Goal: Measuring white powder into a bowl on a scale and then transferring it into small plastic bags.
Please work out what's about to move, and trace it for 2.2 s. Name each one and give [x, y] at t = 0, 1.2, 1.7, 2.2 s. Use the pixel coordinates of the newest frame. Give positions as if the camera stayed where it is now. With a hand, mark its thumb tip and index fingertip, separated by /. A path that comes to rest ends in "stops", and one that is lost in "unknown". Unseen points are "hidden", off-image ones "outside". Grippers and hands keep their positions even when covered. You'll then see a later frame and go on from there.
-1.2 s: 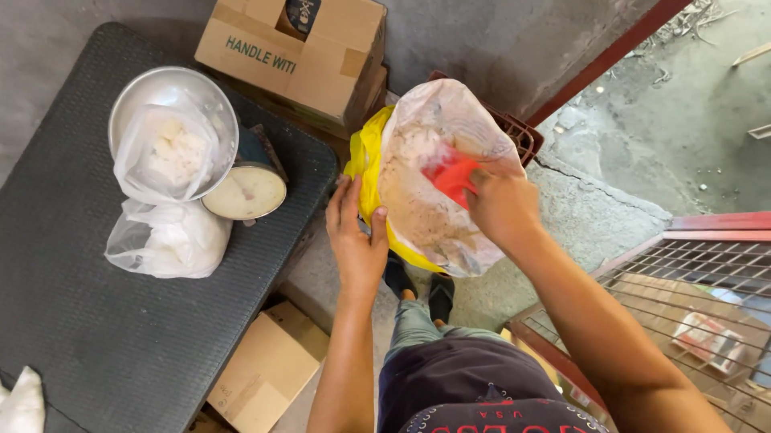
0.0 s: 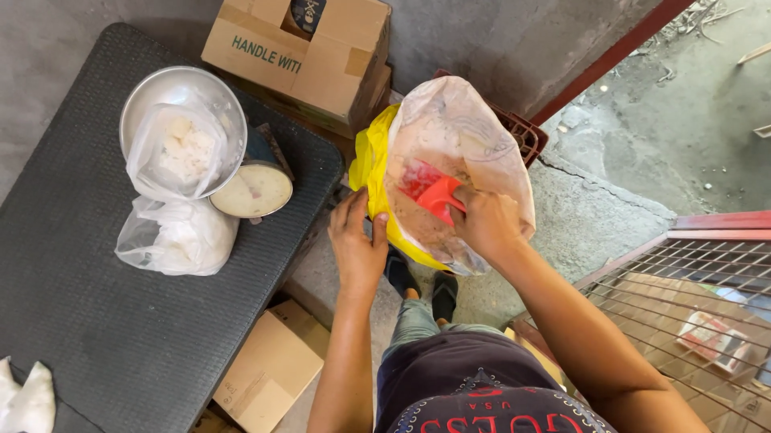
red plastic scoop: [435, 194] [453, 204] [426, 220] [186, 188]
left hand: [383, 214]/[366, 189] [384, 227]/[366, 202] [315, 250]/[289, 230] [189, 206]/[144, 181]
right hand: [451, 209]/[456, 198] [483, 227]/[491, 214] [467, 242]/[476, 227] [215, 198]/[219, 172]

